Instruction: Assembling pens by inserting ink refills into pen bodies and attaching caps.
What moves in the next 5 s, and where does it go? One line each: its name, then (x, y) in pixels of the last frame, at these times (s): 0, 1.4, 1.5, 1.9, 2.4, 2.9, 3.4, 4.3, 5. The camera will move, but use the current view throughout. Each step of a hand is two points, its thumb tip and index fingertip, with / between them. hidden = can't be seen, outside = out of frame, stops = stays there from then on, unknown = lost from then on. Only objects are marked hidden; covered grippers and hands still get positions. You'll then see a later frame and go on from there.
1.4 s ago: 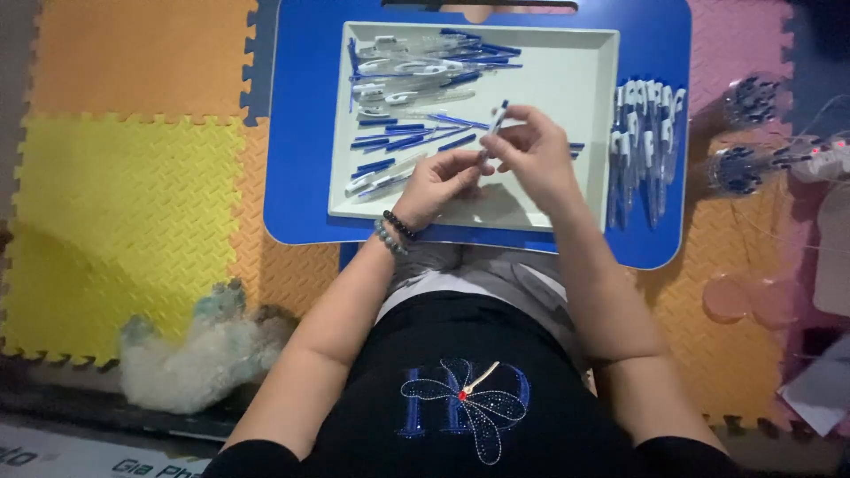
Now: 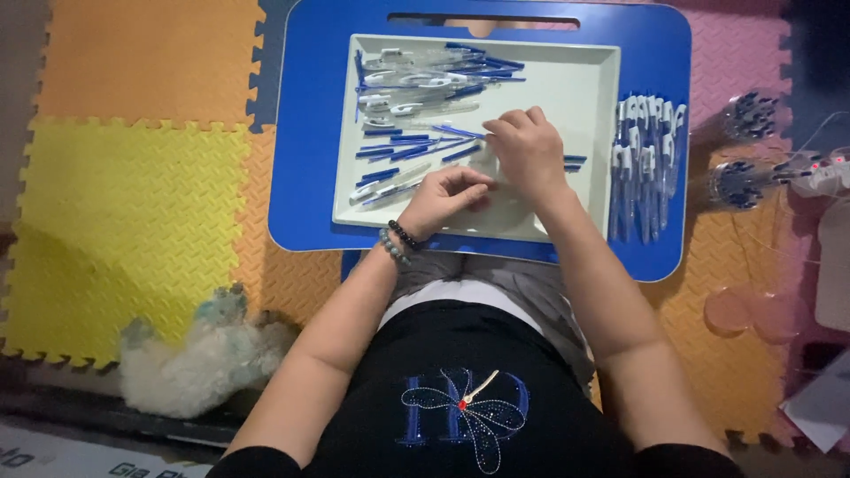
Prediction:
clear pen barrel with white clip: hidden (444, 133) (458, 121) (447, 133) (492, 149) (498, 147) (492, 148) (499, 144) (501, 146)
thin blue ink refill: hidden hidden (470, 134) (470, 134) (470, 134) (470, 134) (470, 134) hidden (550, 72)
left hand: (484, 189)/(490, 181) (483, 175)/(487, 160) (476, 166)/(479, 148) (463, 157)/(470, 148) (487, 184)/(494, 166) stops
right hand: (490, 133)/(487, 126) (485, 153)/(487, 145) (496, 159)/(496, 153) (502, 171)/(500, 167) (532, 95)/(533, 93) (513, 105)/(519, 101) (503, 114)/(505, 109) (516, 129)/(503, 106) (534, 91)/(596, 21)

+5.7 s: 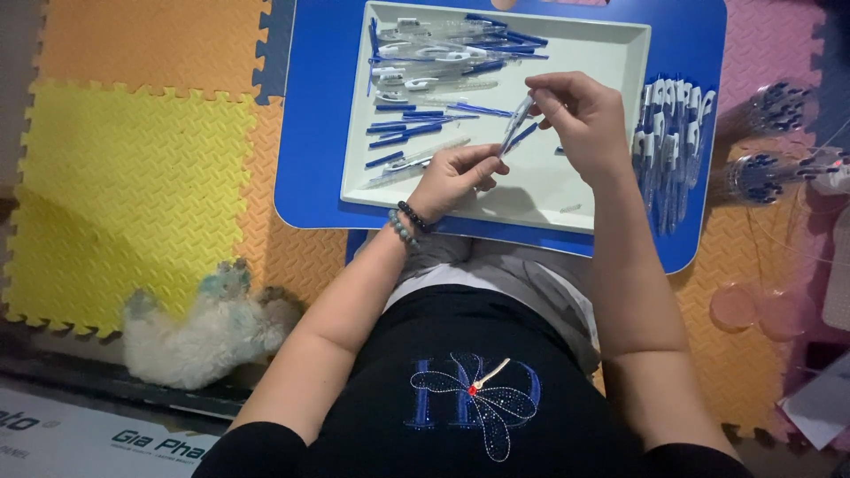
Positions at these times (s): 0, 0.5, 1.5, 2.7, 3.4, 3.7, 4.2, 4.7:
clear pen barrel with white clip: (514, 129) (516, 129) (505, 130) (483, 123) (510, 133) (514, 135) stops
dark blue pen cap piece: (523, 134) (523, 134) (523, 134) (511, 148) (543, 94) (546, 97) (542, 96) (538, 104)
left hand: (495, 166)/(505, 151) (492, 169)/(504, 152) (493, 167)/(504, 147) (488, 151)/(489, 137) (497, 173)/(503, 151) stops
right hand: (537, 98)/(531, 84) (539, 94)/(531, 88) (544, 91)/(538, 67) (521, 149)/(507, 141) (553, 77)/(558, 54) (545, 85)/(548, 58) (537, 95)/(548, 70) (538, 95)/(544, 77)

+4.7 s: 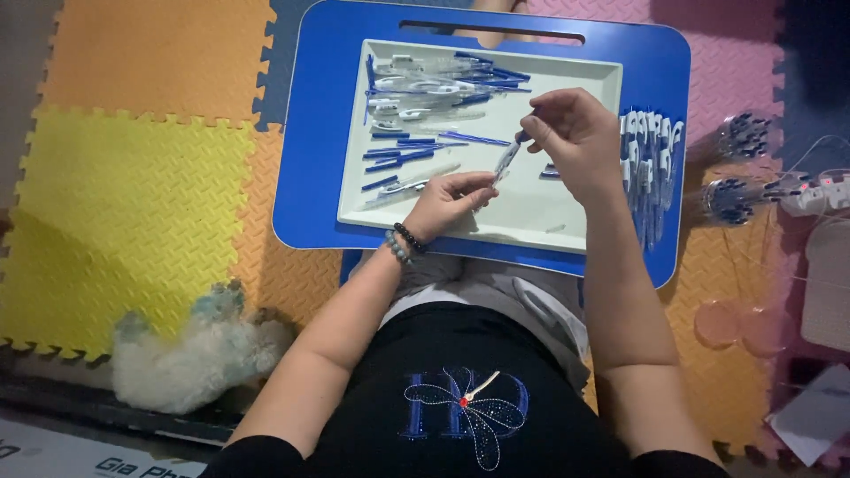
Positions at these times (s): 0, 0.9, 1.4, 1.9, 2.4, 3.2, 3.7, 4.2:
right hand: (526, 119)/(532, 103) (528, 118)/(542, 89) (531, 120)/(531, 98) (530, 117)/(526, 97) (535, 114)/(531, 94) (538, 112)/(530, 93) (541, 115)/(541, 96) (544, 108)/(541, 93)

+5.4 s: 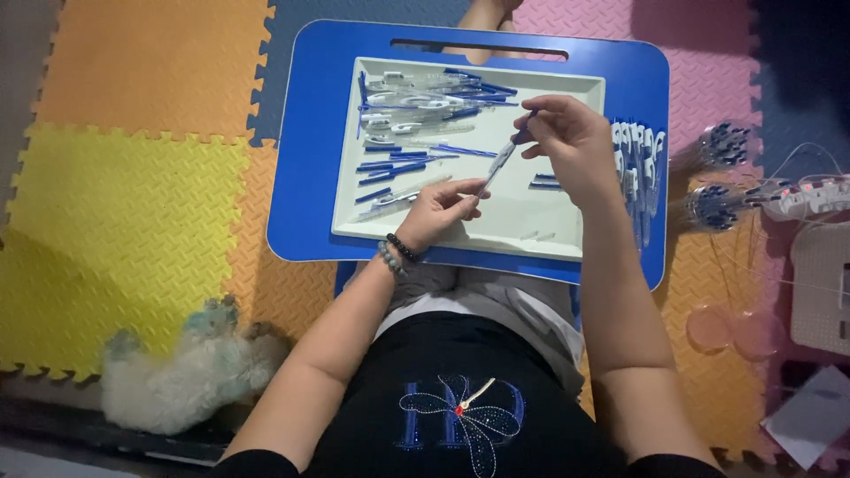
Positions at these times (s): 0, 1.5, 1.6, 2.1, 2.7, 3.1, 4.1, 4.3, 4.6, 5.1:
right hand: (532, 119)/(524, 101) (529, 126)/(521, 110) (527, 126)/(519, 111) (527, 127)/(533, 111) (531, 124)/(533, 113) (531, 124)/(545, 117) (530, 128)/(528, 113) (523, 128)/(517, 109) (521, 127)/(516, 113) (522, 132)/(518, 119)

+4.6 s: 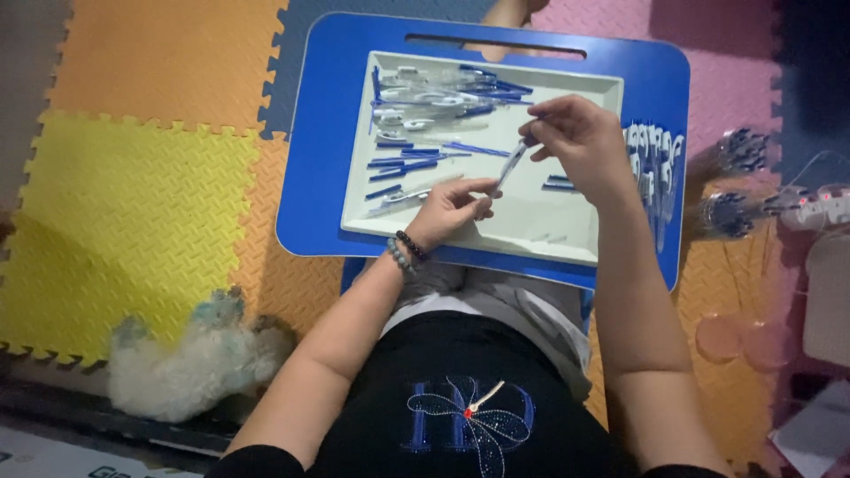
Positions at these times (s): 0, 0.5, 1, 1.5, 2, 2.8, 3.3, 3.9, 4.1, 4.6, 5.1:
clear pen barrel with white clip: (511, 163) (510, 170) (510, 170) (509, 169) (510, 168) (511, 170) (499, 176) (503, 170) (502, 172) (508, 170) (508, 178)
dark blue pen cap piece: (533, 134) (533, 139) (532, 141) (535, 135) (533, 137) (536, 141) (514, 142) (518, 136) (516, 144) (529, 135) (547, 133)
right hand: (536, 126)/(531, 111) (536, 130)/(533, 117) (533, 129)/(534, 121) (535, 129)/(537, 112) (537, 129)/(537, 110) (539, 131)/(537, 115) (520, 141)/(512, 121) (526, 131)/(517, 113) (520, 137)/(517, 118) (533, 126)/(530, 107) (556, 117)/(565, 102)

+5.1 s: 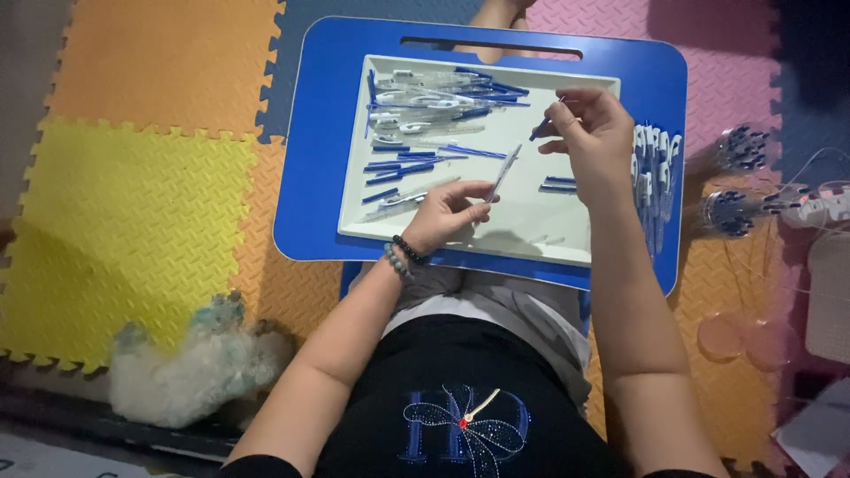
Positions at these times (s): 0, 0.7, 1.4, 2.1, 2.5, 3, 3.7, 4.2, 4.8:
clear pen barrel with white clip: (505, 171) (507, 174) (506, 171) (508, 170) (507, 168) (497, 169) (484, 179) (490, 174) (505, 161)
dark blue pen cap piece: (543, 125) (537, 133) (530, 138) (530, 136) (531, 136) (513, 137) (482, 154) (497, 142) (523, 129)
left hand: (487, 211)/(494, 188) (489, 212)/(493, 190) (489, 210)/(493, 187) (488, 207)/(493, 190) (489, 206)/(493, 184) (482, 206)/(490, 182) (490, 193)/(492, 175) (492, 199)/(494, 181) (486, 201)/(497, 178)
right hand: (552, 108)/(561, 93) (542, 113)/(544, 102) (531, 121)/(535, 107) (536, 124)/(528, 106) (530, 124)/(532, 113) (513, 135)/(515, 114) (481, 151)/(480, 138) (498, 140)/(497, 123) (521, 120)/(524, 101)

